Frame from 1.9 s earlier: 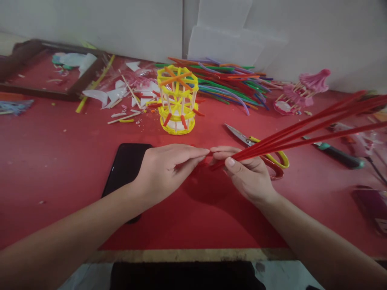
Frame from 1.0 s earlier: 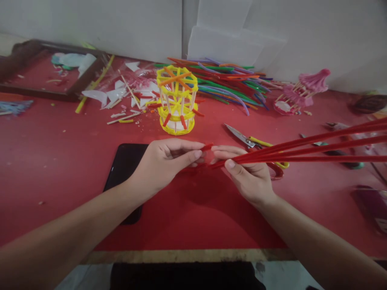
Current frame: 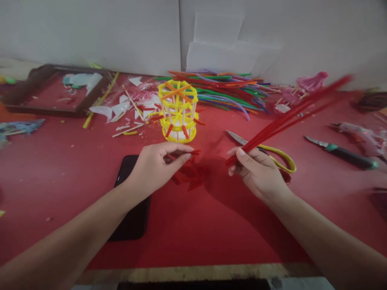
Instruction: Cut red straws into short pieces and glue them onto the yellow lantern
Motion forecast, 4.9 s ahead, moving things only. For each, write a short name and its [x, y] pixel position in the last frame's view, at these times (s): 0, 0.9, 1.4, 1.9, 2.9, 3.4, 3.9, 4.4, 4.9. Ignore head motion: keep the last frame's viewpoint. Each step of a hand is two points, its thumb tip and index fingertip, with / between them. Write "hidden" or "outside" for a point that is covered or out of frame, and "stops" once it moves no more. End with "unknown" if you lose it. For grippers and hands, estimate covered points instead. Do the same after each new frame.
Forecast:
bunch of long red pipe cleaners: [289, 121] [234, 136] [246, 111] [247, 116] [250, 128] stops
bunch of short red pieces: [195, 152] [192, 149] [193, 149] [200, 155] [212, 171] [216, 175] [210, 170] [208, 172] [197, 163]
left hand: [191, 155]/[192, 152] [188, 152]/[187, 147] [189, 152]/[189, 148] [196, 159]/[196, 154] [212, 179]/[212, 168] [217, 183]/[211, 181] [215, 179]/[204, 175] [214, 181]/[208, 175] [206, 166]/[198, 167]
right hand: [237, 150]/[231, 154] [228, 157]/[235, 172] [244, 148]/[264, 164] unknown

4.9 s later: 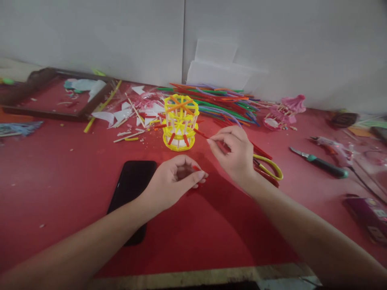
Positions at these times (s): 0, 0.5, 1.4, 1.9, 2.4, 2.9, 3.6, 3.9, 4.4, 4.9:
bunch of short red pieces: [197, 169] [196, 169] [199, 166] [195, 160] [203, 169] [204, 173] [200, 165] [187, 152] [200, 166] [207, 173]
single short red piece: [203, 135] [197, 133] [196, 132] [207, 154] hidden hidden hidden hidden hidden hidden
left hand: [206, 173]/[197, 173] [204, 172]/[198, 174] [203, 171]/[200, 172] [202, 165]/[197, 166] [209, 175]/[205, 176] [211, 182]/[206, 184] [205, 170]/[201, 175] [193, 155]/[190, 162] [205, 169]/[200, 174] [211, 180]/[206, 181]
right hand: [212, 140]/[210, 143] [203, 137]/[200, 139] [203, 136]/[199, 139] [216, 156]/[215, 159] [209, 178]/[209, 178] [207, 189]/[205, 171] [206, 187]/[206, 175] [200, 192]/[195, 192] [215, 176]/[210, 178] [211, 179]/[213, 171]

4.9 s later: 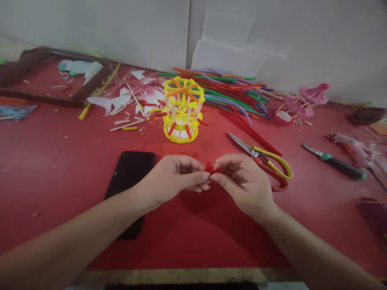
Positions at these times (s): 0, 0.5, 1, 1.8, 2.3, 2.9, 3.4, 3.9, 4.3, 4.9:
left hand: [213, 176]/[208, 177] [212, 170]/[204, 170] [214, 174]/[208, 175] [211, 172]/[208, 174] [209, 172]/[207, 177] [215, 180]/[211, 184] [209, 172]/[209, 177] [211, 175]/[210, 179] [210, 171]/[208, 177] [213, 172]/[216, 181]
right hand: [214, 175]/[217, 166] [230, 157]/[234, 154] [217, 168]/[216, 165] [209, 178]/[208, 162] [208, 180]/[209, 165] [208, 182]/[201, 164] [210, 180]/[205, 168] [210, 180]/[204, 171] [206, 182]/[205, 178] [210, 175]/[214, 184]

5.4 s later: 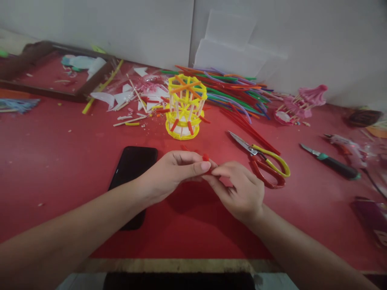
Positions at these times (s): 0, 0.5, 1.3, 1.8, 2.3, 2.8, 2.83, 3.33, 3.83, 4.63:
scissors with red and yellow handles: [253, 151] [253, 151] [252, 151] [251, 167] [247, 185] [245, 186] [245, 186] [249, 186] [243, 155] [243, 155]
yellow lantern frame: [185, 107] [185, 107] [185, 107] [185, 107] [185, 107] [185, 107] [185, 107] [185, 107] [185, 107] [246, 49]
bunch of short red pieces: [207, 160] [208, 164] [201, 153] [201, 154] [205, 159] [209, 160] [209, 160] [208, 164] [200, 154] [199, 155]
left hand: [211, 166]/[209, 172] [214, 172]/[205, 181] [203, 157]/[204, 161] [203, 159]/[203, 165] [201, 163]/[205, 169] [205, 167]/[209, 172] [206, 167]/[209, 173] [206, 170]/[209, 176] [203, 161]/[206, 165] [200, 160]/[204, 162]
right hand: [208, 174]/[210, 177] [209, 176]/[216, 179] [267, 167]/[273, 170] [258, 185]/[271, 184] [241, 202]/[260, 199] [241, 201]/[258, 200] [241, 201]/[258, 200] [244, 202]/[262, 199] [253, 158]/[250, 145] [261, 22]/[266, 24]

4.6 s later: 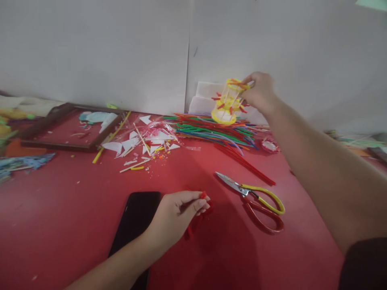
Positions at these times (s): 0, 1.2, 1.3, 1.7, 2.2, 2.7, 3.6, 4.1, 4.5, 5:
scissors with red and yellow handles: [244, 191] [244, 191] [244, 191] [244, 191] [244, 191] [244, 191] [246, 190] [237, 190] [219, 201] [219, 202]
yellow lantern frame: [230, 102] [245, 116] stops
bunch of short red pieces: [203, 196] [191, 182] [189, 179] [199, 191] [200, 192] [201, 192] [197, 186] [188, 184] [189, 187] [190, 189]
left hand: [205, 202]/[209, 202] [197, 185]/[198, 187] [194, 184]/[195, 184] [202, 193]/[205, 193] [204, 194]/[206, 195] [206, 196]/[208, 196] [201, 191]/[203, 196] [192, 190]/[192, 191] [189, 193]/[194, 197] [189, 196]/[191, 202]
right hand: [237, 89]/[241, 87] [238, 127]/[238, 118] [216, 170]/[214, 165] [206, 203]/[208, 200] [208, 201]/[211, 202] [205, 204]/[213, 194] [270, 213]/[264, 208] [236, 210]/[248, 200] [220, 223]/[238, 210] [222, 218]/[239, 213]

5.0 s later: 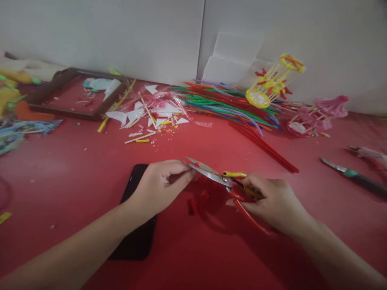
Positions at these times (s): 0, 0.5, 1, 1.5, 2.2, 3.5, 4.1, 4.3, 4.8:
scissors with red and yellow handles: [227, 182] [234, 169] [242, 161] [248, 163] stops
bunch of short red pieces: [196, 165] [191, 163] [187, 150] [201, 157] [199, 159] [223, 196] [222, 194] [222, 194] [221, 188]
left hand: [194, 172]/[196, 179] [195, 168]/[198, 168] [192, 155]/[195, 156] [210, 162]/[209, 164] [206, 165]/[207, 165] [231, 201]/[226, 207] [233, 204]/[229, 211] [233, 202]/[224, 210] [225, 195]/[228, 203]
right hand: [229, 199]/[249, 195] [234, 186]/[253, 180] [244, 176]/[262, 175] [241, 183]/[233, 182] [222, 195]/[215, 194] [230, 196]/[231, 198] [226, 195]/[226, 197] [226, 197]/[228, 190] [226, 205]/[220, 201]

